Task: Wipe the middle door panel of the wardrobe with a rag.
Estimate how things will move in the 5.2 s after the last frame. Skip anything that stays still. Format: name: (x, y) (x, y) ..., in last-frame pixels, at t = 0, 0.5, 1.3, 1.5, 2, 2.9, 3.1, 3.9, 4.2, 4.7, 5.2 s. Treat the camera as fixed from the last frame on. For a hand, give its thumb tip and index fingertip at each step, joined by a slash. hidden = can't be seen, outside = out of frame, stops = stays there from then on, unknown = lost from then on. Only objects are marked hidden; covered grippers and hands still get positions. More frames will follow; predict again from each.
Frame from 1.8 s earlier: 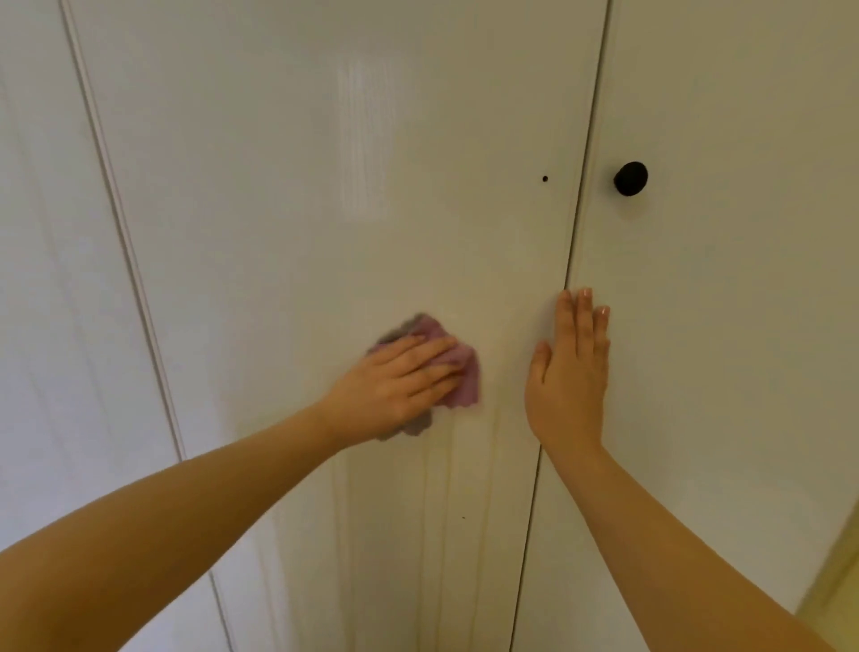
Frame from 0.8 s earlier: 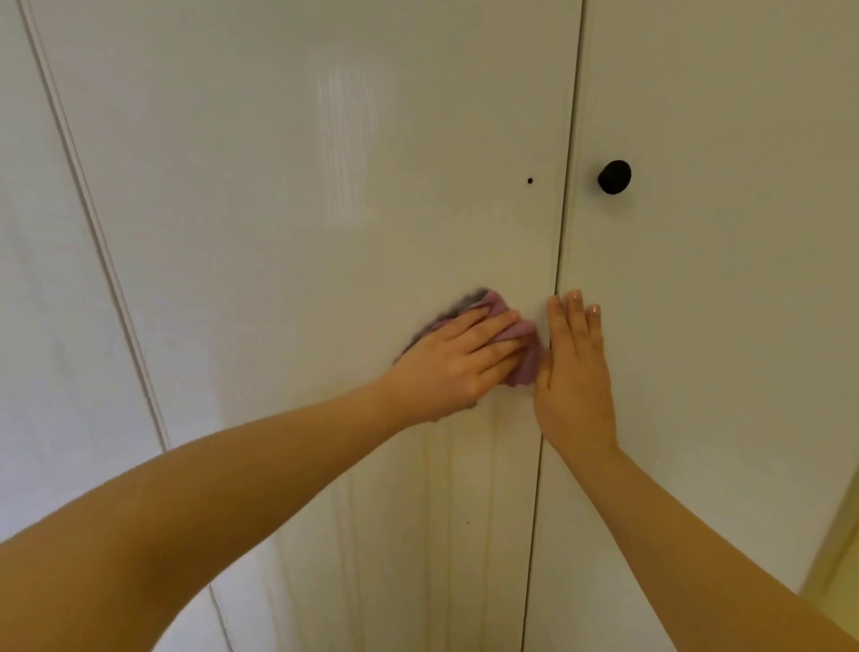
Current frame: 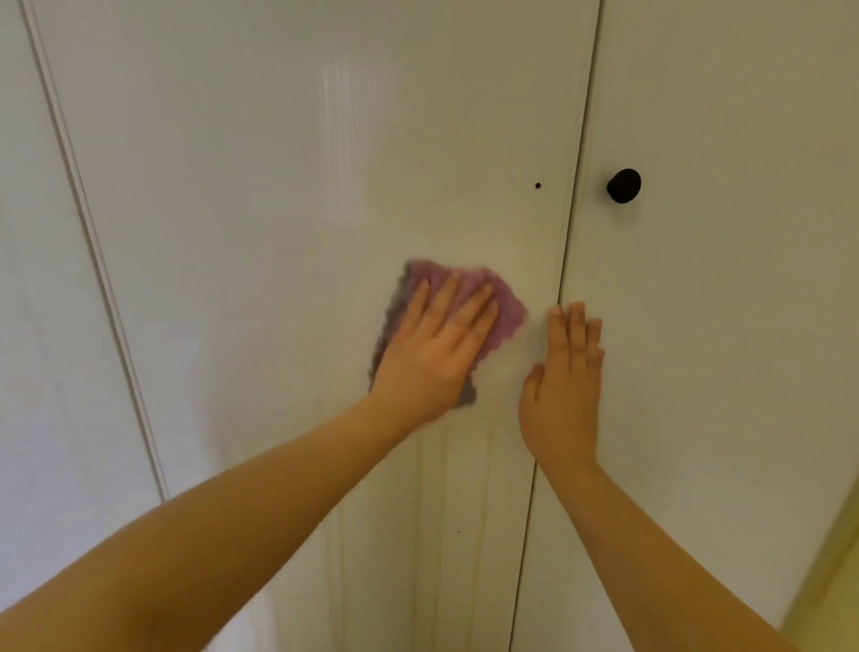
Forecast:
purple and grey rag: (448, 323) (429, 411) (466, 423) (454, 480) (443, 418) (394, 449) (297, 449) (285, 461) (290, 472) (234, 463) (248, 463)
left hand: (457, 354)/(474, 303) (427, 430)/(459, 390) (483, 441)/(500, 422) (470, 498)/(485, 481) (444, 436)/(467, 413) (402, 463)/(427, 440) (311, 464)/(345, 432) (288, 476)/(318, 450) (297, 488)/(327, 463) (231, 479)/(267, 451) (254, 480)/(285, 446)
right hand: (547, 363)/(562, 308) (543, 372)/(557, 312) (540, 414)/(546, 354) (541, 415)/(543, 354) (544, 415)/(543, 356) (502, 431)/(512, 364) (503, 435)/(510, 368) (406, 402)/(420, 341) (384, 395)/(396, 339) (380, 398)/(397, 342) (390, 407)/(399, 346)

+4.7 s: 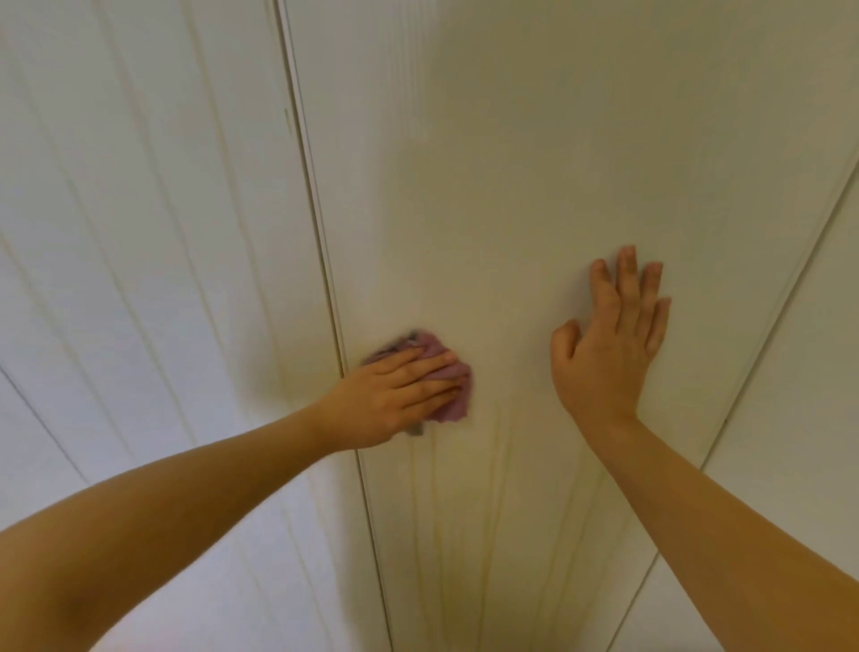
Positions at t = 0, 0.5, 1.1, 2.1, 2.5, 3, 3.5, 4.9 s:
purple and grey rag: (423, 380) (431, 381) (517, 370) (389, 389) (416, 412) (428, 415) (416, 387) (406, 426)
left hand: (424, 395)/(451, 370) (437, 398)/(467, 366) (534, 393)/(551, 347) (377, 414)/(424, 368) (427, 426)/(448, 387) (454, 432)/(448, 378) (454, 389)/(431, 336) (423, 433)/(419, 381)
right hand: (580, 320)/(607, 258) (596, 330)/(607, 264) (687, 394)/(681, 339) (588, 373)/(592, 317) (550, 386)/(567, 327) (545, 408)/(547, 347) (512, 389)/(523, 344) (508, 403)/(515, 349)

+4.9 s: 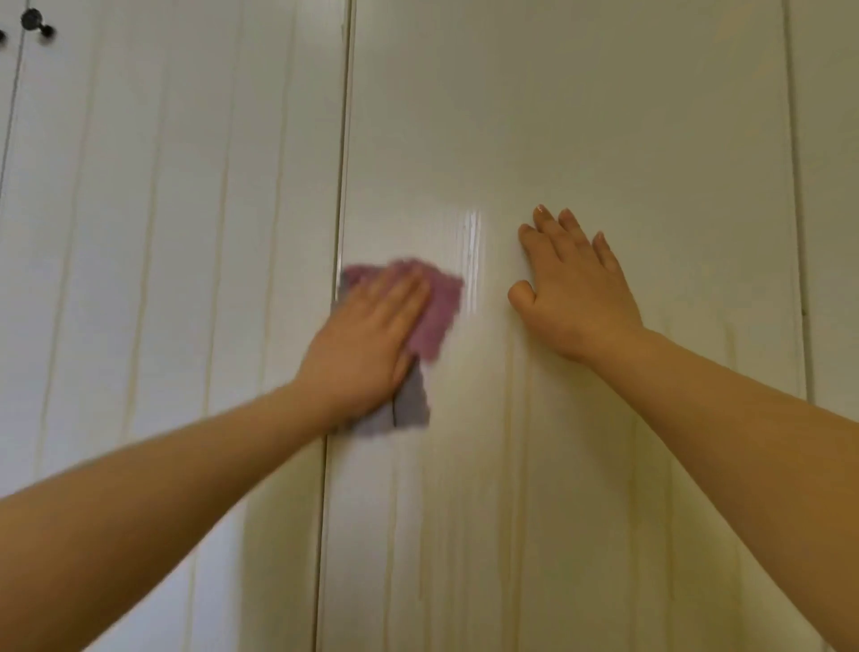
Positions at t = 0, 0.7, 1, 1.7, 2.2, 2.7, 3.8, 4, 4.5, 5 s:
purple and grey rag: (399, 336) (418, 455) (425, 363) (429, 313) (463, 330) (507, 415) (614, 386) (595, 313) (665, 352) (675, 334)
left hand: (418, 335)/(419, 280) (448, 474)/(455, 403) (466, 372)/(441, 302) (476, 320)/(444, 250) (529, 353)/(486, 272) (539, 462)/(536, 377) (644, 439)/(648, 349) (681, 361)/(636, 265) (718, 416)/(737, 312) (764, 401)/(732, 276)
right hand: (521, 273)/(523, 212) (557, 291)/(553, 236) (570, 306)/(549, 250) (672, 337)/(631, 286) (697, 355)/(650, 305) (741, 380)/(691, 331) (813, 439)/(787, 342) (826, 440)/(791, 345) (834, 445)/(787, 349) (830, 445)/(782, 348)

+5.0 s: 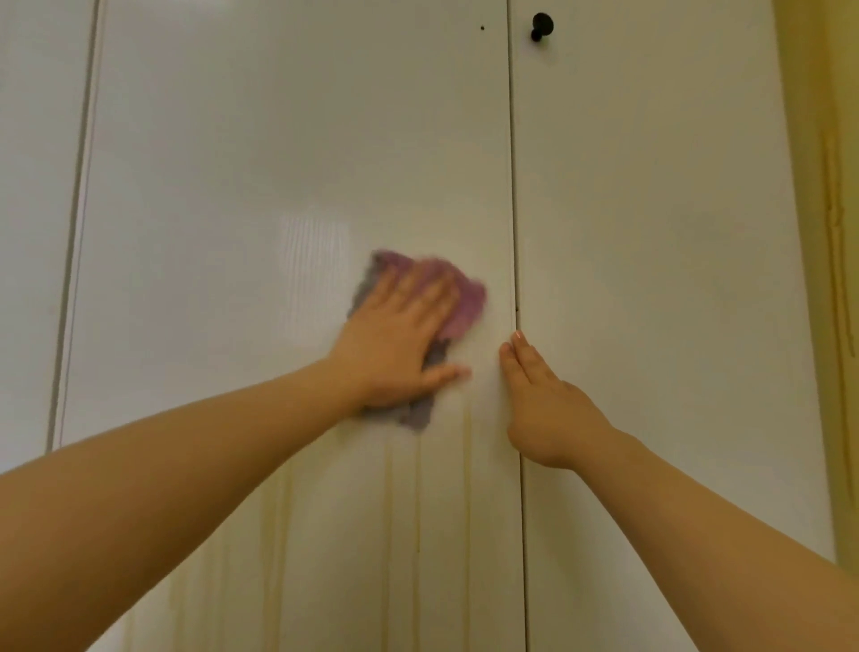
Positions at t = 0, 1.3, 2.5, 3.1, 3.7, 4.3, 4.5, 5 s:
purple and grey rag: (417, 325) (393, 373) (333, 404) (249, 495) (175, 549) (120, 555) (137, 616) outside
left hand: (469, 377)/(464, 278) (430, 417)/(423, 337) (375, 441)/(363, 367) (264, 536)/(294, 450) (231, 579)/(215, 471) (170, 583)/(179, 478) (196, 643)/(190, 535) outside/(167, 596)
right hand: (523, 409)/(503, 337) (524, 407)/(504, 339) (513, 410)/(492, 342) (397, 416)/(374, 344) (383, 428)/(376, 352) (353, 447)/(341, 367) stops

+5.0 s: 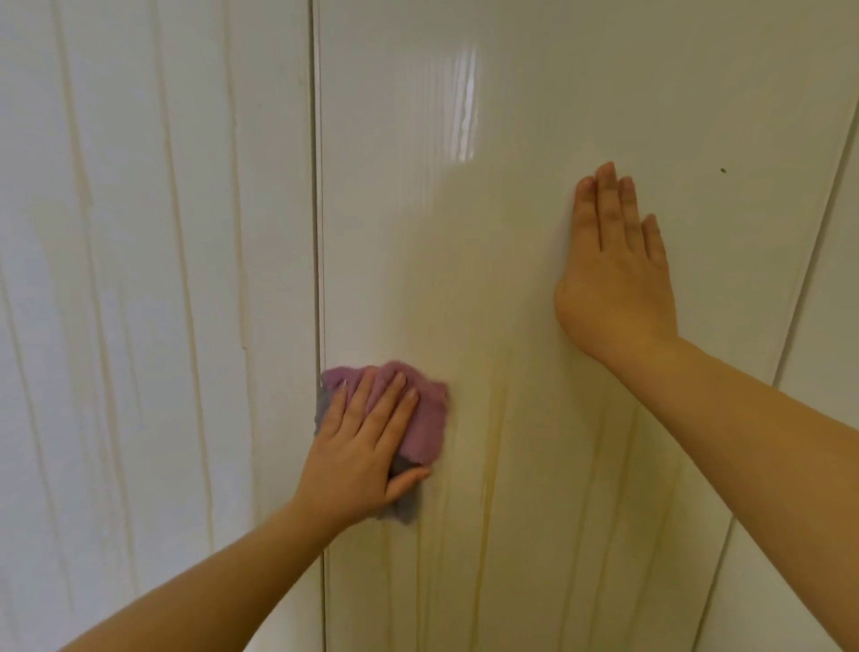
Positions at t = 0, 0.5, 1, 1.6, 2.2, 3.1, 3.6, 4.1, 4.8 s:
purple and grey rag: (385, 428) (413, 436) (432, 424) (484, 318) (533, 465) (585, 394) (606, 407) (640, 503) (657, 343)
left hand: (433, 453)/(413, 372) (458, 463)/(448, 385) (480, 449)/(463, 366) (548, 327)/(498, 254) (568, 493)/(570, 425) (614, 423)/(614, 350) (645, 441)/(632, 358) (663, 545)/(686, 476) (687, 365)/(689, 290)
right hand: (593, 258)/(597, 168) (588, 264)/(595, 172) (635, 339)/(643, 247) (650, 360)/(639, 270) (720, 450)/(702, 358) (800, 484)/(784, 391) (809, 489)/(824, 395) (811, 519)/(812, 429) (793, 498)/(790, 407)

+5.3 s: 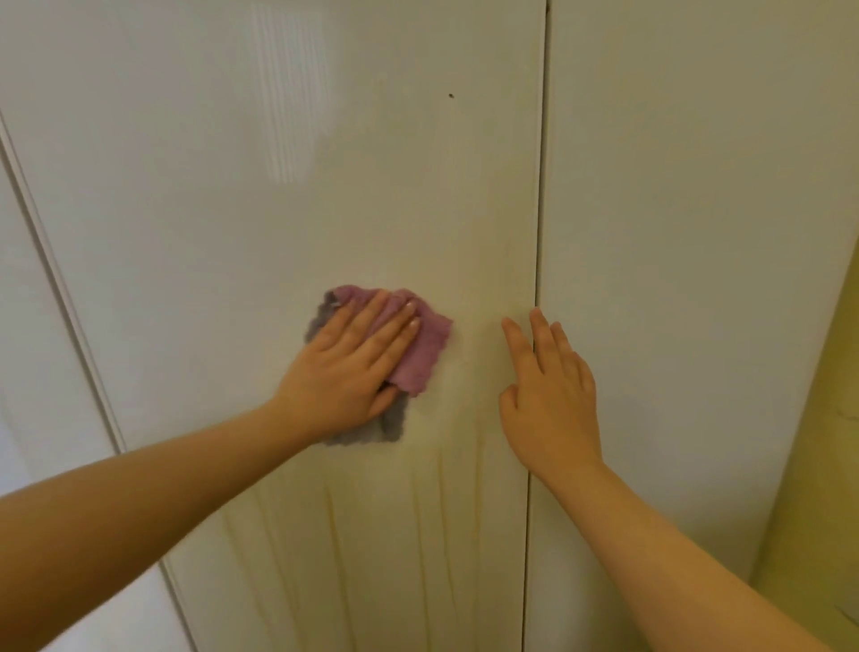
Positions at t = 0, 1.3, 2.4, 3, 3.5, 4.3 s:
purple and grey rag: (377, 356) (195, 445) (443, 453) (466, 426) (457, 474) (460, 530)
left hand: (403, 361)/(408, 307) (213, 452)/(236, 406) (439, 464)/(473, 424) (465, 438)/(460, 390) (450, 470)/(457, 428) (398, 471)/(412, 415)
right hand: (518, 376)/(507, 305) (414, 365)/(393, 292) (582, 457)/(557, 391) (558, 477)/(531, 415) (467, 467)/(457, 461) (464, 483)/(470, 481)

